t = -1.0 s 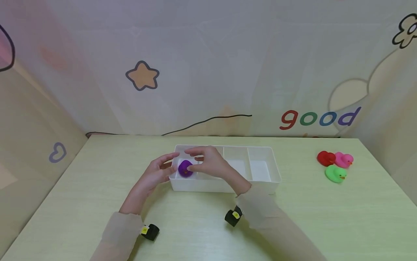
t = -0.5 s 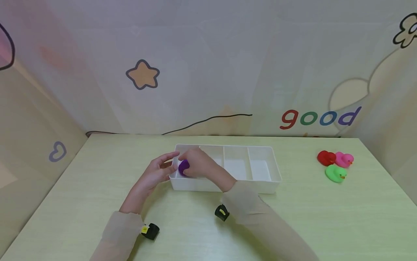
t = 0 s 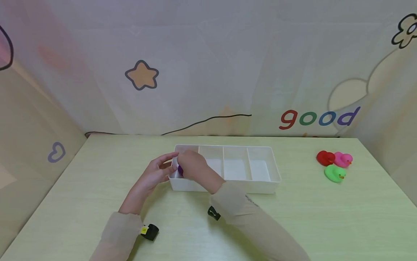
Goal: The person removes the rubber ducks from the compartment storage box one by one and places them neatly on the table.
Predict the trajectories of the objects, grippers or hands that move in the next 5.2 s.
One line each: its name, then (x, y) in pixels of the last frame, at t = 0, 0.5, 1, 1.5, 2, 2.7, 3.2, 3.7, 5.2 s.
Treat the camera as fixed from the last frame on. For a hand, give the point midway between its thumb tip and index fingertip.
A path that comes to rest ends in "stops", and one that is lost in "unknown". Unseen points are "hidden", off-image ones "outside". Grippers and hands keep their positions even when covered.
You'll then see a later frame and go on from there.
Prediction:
purple rubber duck: (181, 170) (183, 164) (196, 156) (224, 152) (253, 155) (291, 156) (319, 156) (342, 159) (354, 175)
right hand: (187, 166) (187, 164) (200, 155) (227, 151) (255, 153) (291, 152) (317, 153) (337, 154) (347, 165)

